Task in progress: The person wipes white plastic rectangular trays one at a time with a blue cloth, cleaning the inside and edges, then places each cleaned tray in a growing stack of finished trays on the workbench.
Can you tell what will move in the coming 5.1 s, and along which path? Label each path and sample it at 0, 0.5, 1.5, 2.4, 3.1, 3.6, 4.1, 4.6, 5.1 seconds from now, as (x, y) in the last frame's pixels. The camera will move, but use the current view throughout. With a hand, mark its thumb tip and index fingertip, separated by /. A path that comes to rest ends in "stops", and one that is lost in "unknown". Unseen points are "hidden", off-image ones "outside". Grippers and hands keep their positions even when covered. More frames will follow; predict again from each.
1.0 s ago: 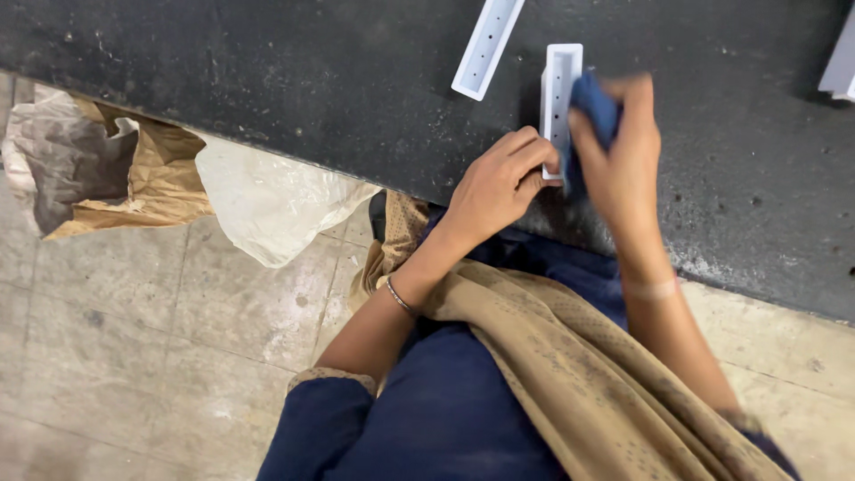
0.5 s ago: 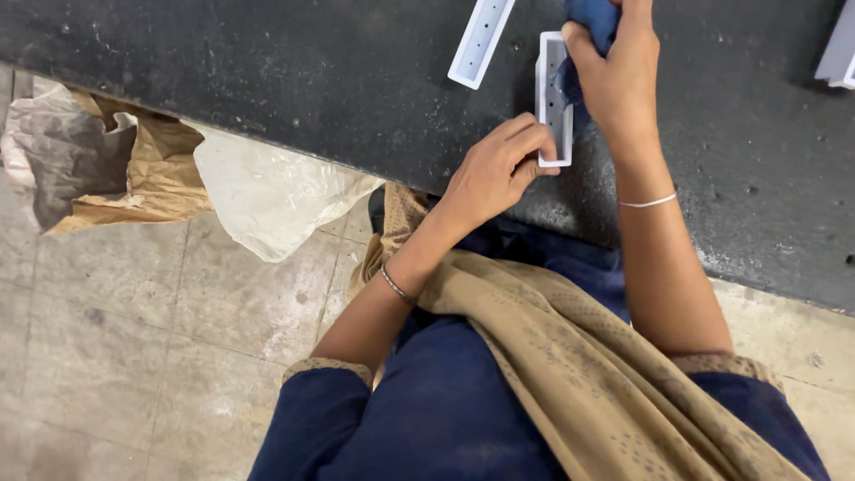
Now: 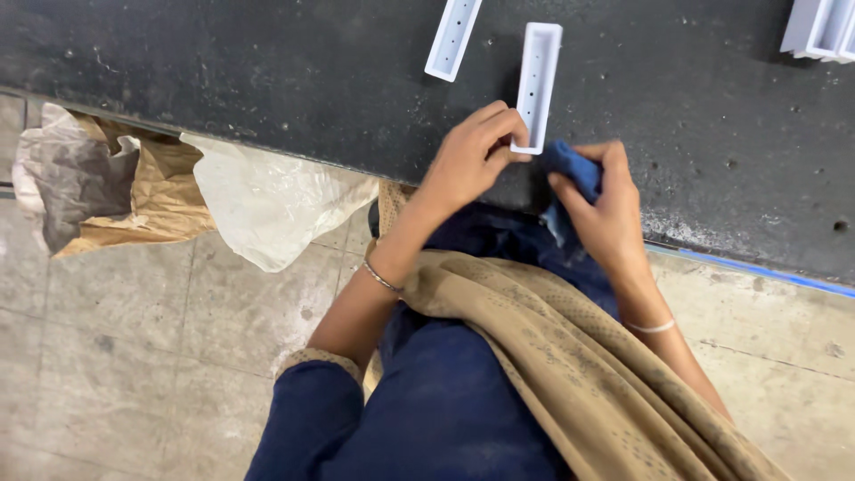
white plastic rectangular tray: (536, 88) (551, 107) (550, 96) (551, 93) (549, 89) (553, 90) stops
blue cloth: (570, 180) (648, 131) (612, 130) (584, 36) (584, 31) (581, 181) (641, 119) (615, 109) (630, 90)
left hand: (521, 155)/(516, 144) (570, 111)/(567, 67) (564, 128)/(587, 76) (544, 111)/(537, 62) (541, 109)/(534, 59) (541, 100)/(545, 56) (588, 110)/(588, 66) (586, 125)/(590, 79) (582, 126)/(587, 76)
right hand: (557, 175)/(582, 155) (637, 125)/(665, 112) (594, 127)/(624, 106) (570, 36)/(597, 17) (574, 25)/(601, 2) (566, 176)/(594, 161) (634, 109)/(663, 95) (605, 99)/(635, 86) (625, 77)/(651, 72)

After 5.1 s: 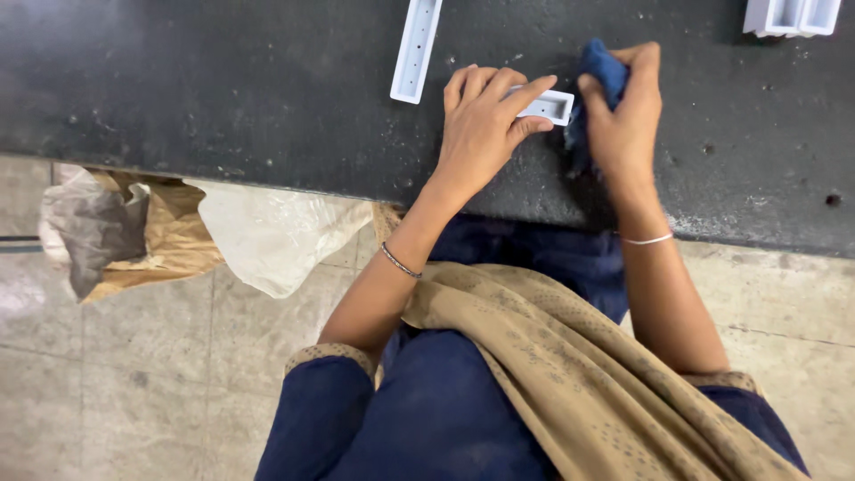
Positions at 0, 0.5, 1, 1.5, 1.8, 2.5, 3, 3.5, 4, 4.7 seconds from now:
white plastic rectangular tray: (521, 103) (510, 101) (516, 101) outside (506, 12) stops
white plastic rectangular tray: (417, 45) (417, 45) (417, 45) (417, 45) (417, 45) (494, 137) (528, 132) (552, 122) (556, 112) (551, 113)
blue cloth: (597, 87) (728, 132) (715, 132) (721, 129) (724, 127) (644, 145) (559, 167) (576, 66) (582, 126) (583, 178)
left hand: (551, 129)/(550, 79) (451, 123)/(436, 45) (476, 118)/(479, 100) (527, 9)/outside (473, 43)/outside (460, 116)/(486, 71) (518, 107)/(497, 68) (548, 93)/(532, 51) (551, 86)/(536, 43) (543, 87)/(530, 45)
right hand: (590, 75)/(615, 67) (728, 112)/(752, 120) (708, 118)/(737, 117) (714, 112)/(739, 102) (714, 107)/(738, 98) (636, 137)/(660, 129) (544, 160)/(568, 133) (562, 67)/(590, 53) (570, 122)/(601, 109) (565, 175)/(592, 171)

